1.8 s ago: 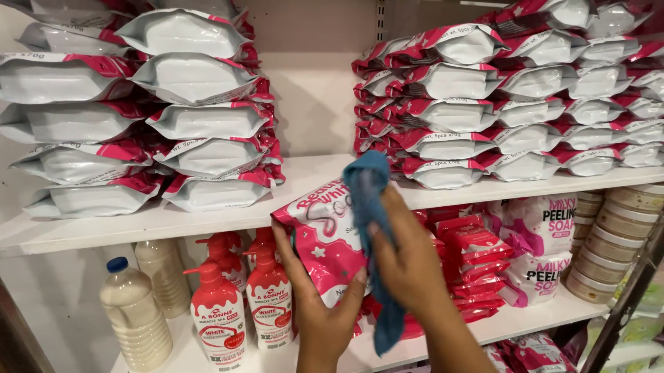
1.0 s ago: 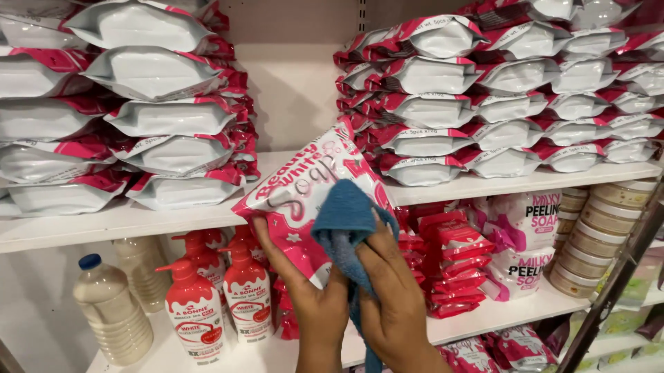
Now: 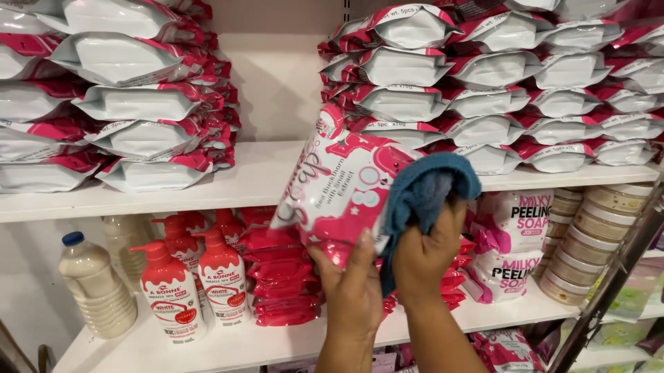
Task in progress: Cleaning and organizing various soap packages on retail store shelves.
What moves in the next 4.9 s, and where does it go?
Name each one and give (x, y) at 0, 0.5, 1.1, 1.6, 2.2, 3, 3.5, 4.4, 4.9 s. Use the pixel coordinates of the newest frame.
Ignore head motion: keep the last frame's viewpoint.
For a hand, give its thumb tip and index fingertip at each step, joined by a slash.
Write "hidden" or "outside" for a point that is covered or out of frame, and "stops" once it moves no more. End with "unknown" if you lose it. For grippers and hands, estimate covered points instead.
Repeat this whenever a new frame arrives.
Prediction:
pink and white Beauty White soap pouch: (348, 189) (338, 176) (337, 191) (321, 183) (327, 198) (337, 199) (350, 188) (356, 237) (321, 204)
blue cleaning cloth: (425, 197) (391, 232) (409, 212) (372, 257) (354, 193) (404, 183) (353, 184) (392, 174) (406, 203)
left hand: (365, 238)/(320, 208) (360, 219)/(316, 192) (350, 224)/(305, 201) (345, 224)/(277, 198) (348, 251)/(295, 191) (338, 205)/(331, 179) (335, 190)/(346, 182) (330, 193)/(346, 198) (285, 132)/(301, 126)
right hand: (409, 214)/(414, 191) (379, 251)/(380, 233) (395, 217)/(399, 201) (365, 264)/(355, 243) (352, 210)/(349, 172) (410, 166)/(415, 136) (365, 200)/(364, 145) (401, 167)/(402, 136) (390, 186)/(388, 163)

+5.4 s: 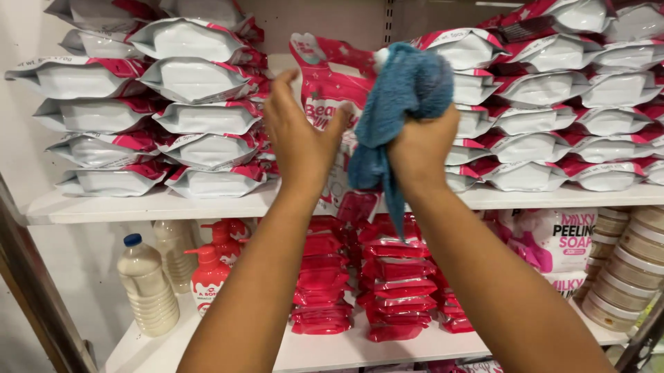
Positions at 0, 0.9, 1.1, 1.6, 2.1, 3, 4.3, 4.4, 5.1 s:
pink and white Beauty White soap pouch: (337, 124) (320, 143) (324, 141) (332, 170) (358, 228) (357, 210) (322, 200) (322, 198) (299, 195)
blue cleaning cloth: (394, 109) (334, 117) (296, 109) (309, 142) (365, 121) (431, 135) (382, 189) (399, 184) (355, 246)
left hand: (346, 106)/(292, 72) (301, 110)/(328, 122) (290, 113)/(311, 108) (280, 140)/(318, 149) (315, 186)/(341, 175) (387, 267)/(351, 226) (342, 237)/(318, 218) (337, 239)/(315, 218) (327, 237)/(319, 221)
right hand: (383, 89)/(388, 71) (349, 107)/(359, 86) (307, 167)/(311, 115) (328, 192)/(318, 151) (368, 139)/(384, 99) (417, 146)/(437, 114) (391, 192)/(396, 167) (396, 184)/(401, 151) (372, 280)/(371, 243)

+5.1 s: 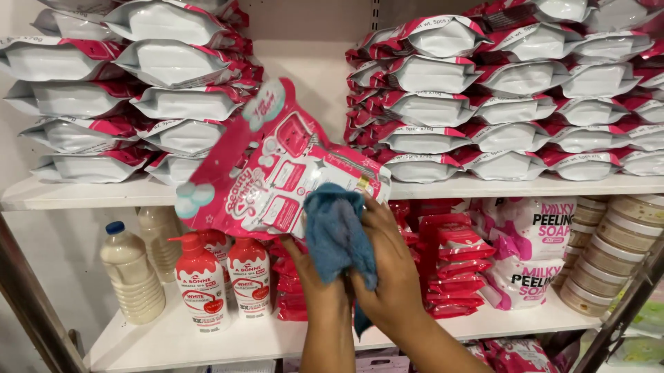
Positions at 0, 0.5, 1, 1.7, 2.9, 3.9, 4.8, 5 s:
pink and white Beauty White soap pouch: (285, 181) (299, 218) (297, 214) (249, 199) (376, 213) (415, 213) (62, 2) outside
blue cleaning cloth: (338, 233) (379, 200) (387, 197) (396, 136) (302, 158) stops
left hand: (313, 224)/(306, 208) (334, 230)/(327, 217) (340, 229)/(320, 212) (289, 229)/(274, 209) (365, 232)/(410, 229) (373, 222)/(333, 205) (110, 32)/outside outside
right hand: (356, 267)/(355, 230) (389, 209)/(395, 189) (381, 205)/(384, 183) (396, 139)/(434, 128) (412, 236)/(386, 193) (483, 201)/(444, 161) (152, 9)/outside (125, 43)/outside

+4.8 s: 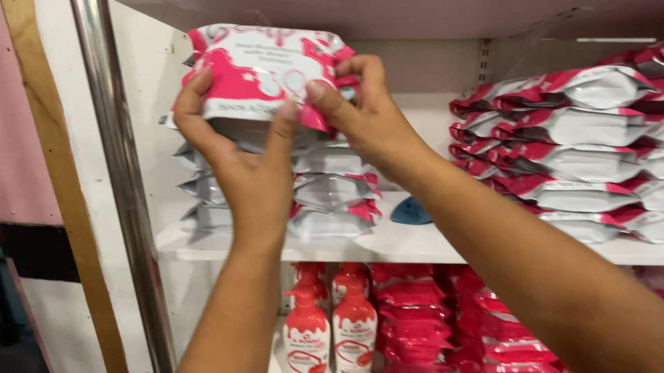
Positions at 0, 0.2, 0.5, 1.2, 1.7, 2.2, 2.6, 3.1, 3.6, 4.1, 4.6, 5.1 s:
pink and white Beauty White soap pouch: (268, 83) (211, 77) (198, 73) (219, 87) (218, 83) (211, 88) stops
blue cleaning cloth: (413, 211) (413, 211) (413, 211) (413, 211) (413, 211) (413, 211) (434, 242) (555, 284) outside (654, 114) outside outside
pink and white Beauty White soap pouch: (591, 88) (591, 88) (591, 88) (591, 88) (591, 88) (591, 88) (591, 88) (591, 88) (591, 88) (563, 92) (573, 58) (574, 65)
left hand: (295, 105)/(211, 83) (226, 77)/(161, 65) (225, 61)/(159, 47) (224, 76)/(157, 56) (269, 104)/(209, 70) (292, 136)/(224, 98) (391, 200)/(383, 162) (492, 206)/(477, 167) (556, 99)/(508, 72) (548, 96)/(529, 67) (568, 100)/(575, 27) (588, 119)/(537, 49)
right hand: (325, 83)/(346, 68) (285, 110)/(284, 70) (291, 126)/(279, 74) (281, 139)/(274, 85) (287, 141)/(279, 80) (338, 158)/(339, 117) (402, 235)/(401, 212) (533, 257)/(520, 239) outside (612, 103)/(633, 54) (610, 113)/outside (645, 113)/outside

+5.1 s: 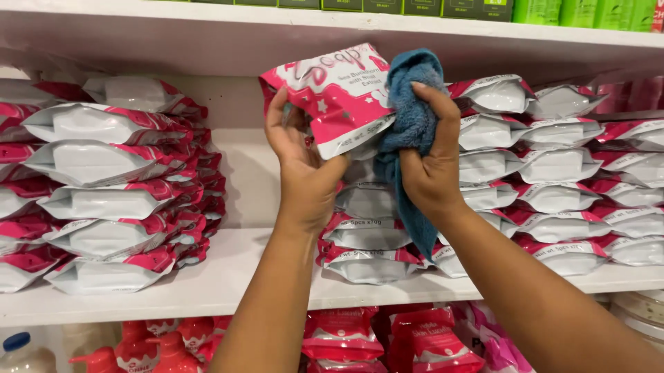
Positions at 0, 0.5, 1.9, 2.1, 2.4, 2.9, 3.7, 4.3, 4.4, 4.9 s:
blue cleaning cloth: (410, 124) (453, 250) (347, 357) outside (346, 341) outside outside (283, 290) (210, 307) (284, 320)
pink and white Beauty White soap pouch: (332, 100) (315, 216) (262, 349) (238, 331) (236, 325) (215, 322) (254, 338) (277, 368) (275, 370) (252, 360)
left hand: (348, 150)/(285, 85) (337, 249)/(320, 200) outside/(264, 372) outside/(254, 362) outside/(252, 372) outside/(241, 358) outside/(251, 351) outside outside outside/(244, 363)
right hand: (410, 143)/(420, 96) (469, 249)/(446, 201) (346, 369)/(358, 352) outside/(313, 367) outside/(331, 351) outside/(274, 360) outside/(133, 371) (304, 270)/(303, 230) (243, 304)/(242, 253) (312, 315)/(296, 279)

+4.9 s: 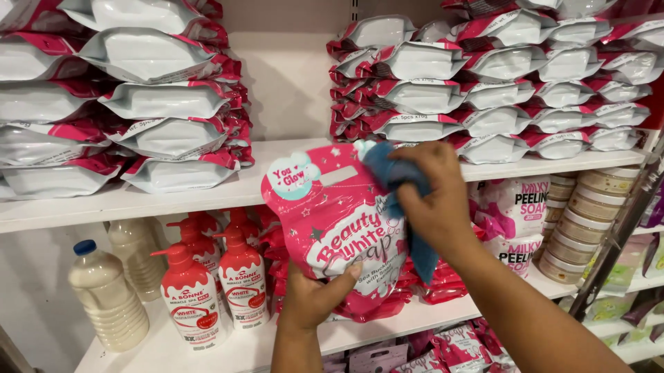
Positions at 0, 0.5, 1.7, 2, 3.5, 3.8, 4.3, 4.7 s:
blue cleaning cloth: (399, 186) (441, 222) (332, 127) (279, 117) (313, 133) (343, 148) (306, 183) (358, 164)
pink and white Beauty White soap pouch: (342, 233) (367, 202) (298, 116) (292, 95) (290, 140) (295, 135) stops
left hand: (358, 268)/(342, 233) (340, 212)/(327, 171) (316, 136)/(285, 101) (316, 151)/(294, 115) (278, 122)/(257, 115) (276, 120)/(266, 110) (276, 117)/(262, 113) (293, 126)/(301, 132)
right hand: (407, 188)/(397, 157) (396, 182)/(384, 179) (329, 102)/(326, 81) (288, 124)/(283, 97) (319, 156)/(320, 114) (344, 145)/(346, 136) (317, 207)/(310, 174) (354, 174)/(368, 144)

